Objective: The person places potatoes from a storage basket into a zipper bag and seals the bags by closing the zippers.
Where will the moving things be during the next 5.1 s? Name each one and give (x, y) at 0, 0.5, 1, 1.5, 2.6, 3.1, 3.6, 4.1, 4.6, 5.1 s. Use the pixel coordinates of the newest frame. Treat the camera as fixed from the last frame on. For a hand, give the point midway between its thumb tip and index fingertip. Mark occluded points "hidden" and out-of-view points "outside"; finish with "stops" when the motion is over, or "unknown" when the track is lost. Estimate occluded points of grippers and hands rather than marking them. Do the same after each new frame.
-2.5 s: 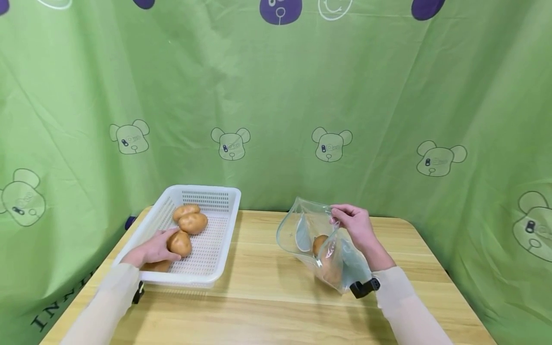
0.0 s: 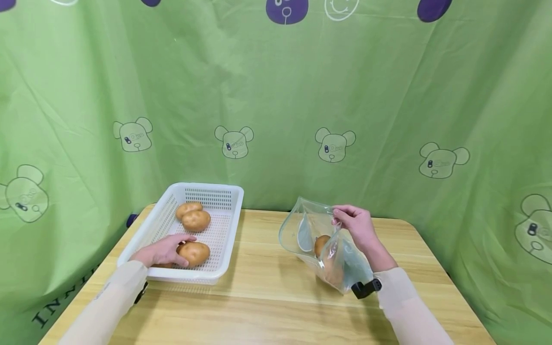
brown potato: (193, 254) (196, 243) (201, 236) (225, 230) (286, 230) (301, 232) (302, 231) (307, 243) stops
left hand: (208, 251) (210, 241) (215, 233) (239, 229) (299, 227) (314, 230) (315, 228) (312, 226) (285, 225) (239, 235)

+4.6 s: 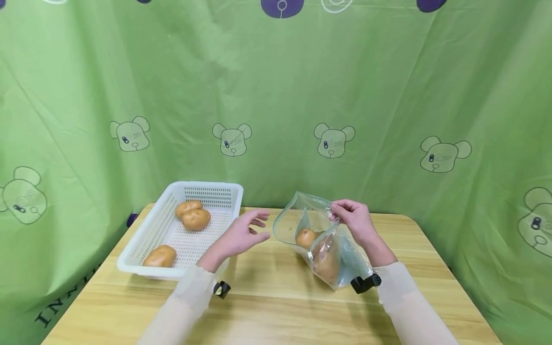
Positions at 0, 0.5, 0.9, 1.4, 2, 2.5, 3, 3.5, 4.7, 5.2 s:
brown potato: (160, 257) (160, 257) (160, 257) (160, 257) (164, 257) (168, 257) (170, 256) (181, 241) (231, 223) (264, 219)
left hand: (284, 223) (238, 233) (217, 243) (196, 250) (189, 255) (191, 254) (193, 256) (203, 234) (251, 215) (284, 212)

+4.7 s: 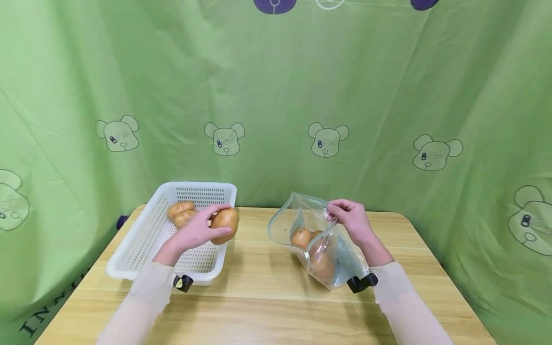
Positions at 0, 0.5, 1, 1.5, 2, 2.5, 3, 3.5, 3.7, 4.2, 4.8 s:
brown potato: (224, 225) (259, 221) (286, 229) (300, 231) (303, 227) (308, 229) (322, 239) stops
left hand: (245, 217) (279, 213) (304, 221) (318, 222) (319, 220) (318, 218) (315, 222) (272, 204) (258, 201) (237, 201) (222, 206)

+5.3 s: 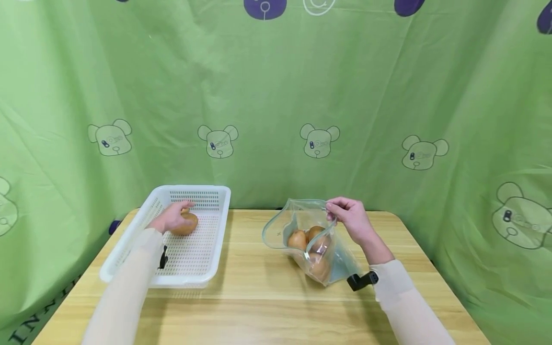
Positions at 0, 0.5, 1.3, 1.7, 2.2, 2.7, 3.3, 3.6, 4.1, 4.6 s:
brown potato: (184, 224) (188, 227) (193, 230) (196, 228) (199, 220) (218, 216) (255, 222) (272, 227) (291, 232) (295, 233)
left hand: (209, 213) (207, 223) (211, 228) (215, 224) (216, 215) (236, 211) (272, 217) (288, 221) (306, 225) (309, 229)

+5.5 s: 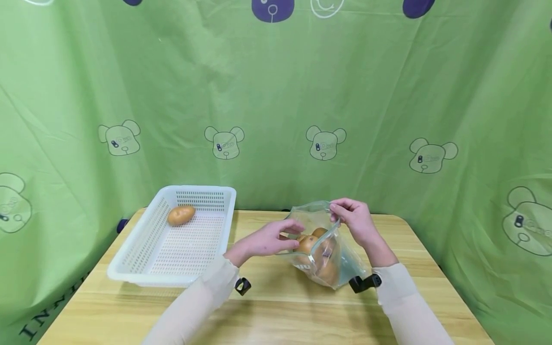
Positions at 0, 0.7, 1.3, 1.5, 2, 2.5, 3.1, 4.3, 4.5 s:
oblong brown potato: (181, 216) (181, 216) (181, 216) (182, 215) (184, 213) (185, 211) (185, 213) (194, 223) (195, 220)
left hand: (315, 235) (268, 218) (236, 204) (230, 203) (216, 204) (207, 210) (202, 214) (211, 223) (213, 220)

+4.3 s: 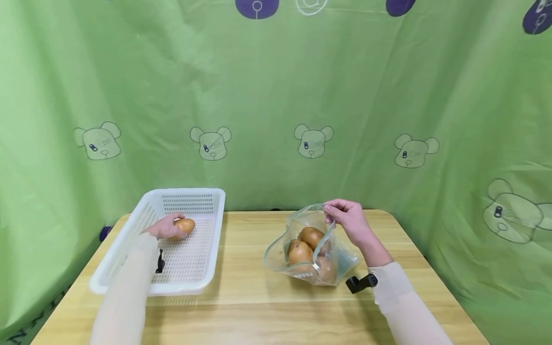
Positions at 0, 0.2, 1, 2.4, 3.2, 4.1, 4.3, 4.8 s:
oblong brown potato: (182, 227) (183, 224) (211, 212) (281, 247) (284, 235) (292, 241) stops
left hand: (200, 226) (202, 223) (229, 208) (298, 243) (300, 229) (302, 231) (300, 235) (309, 246)
right hand: (336, 207) (334, 207) (331, 206) (326, 206) (322, 205) (325, 202) stops

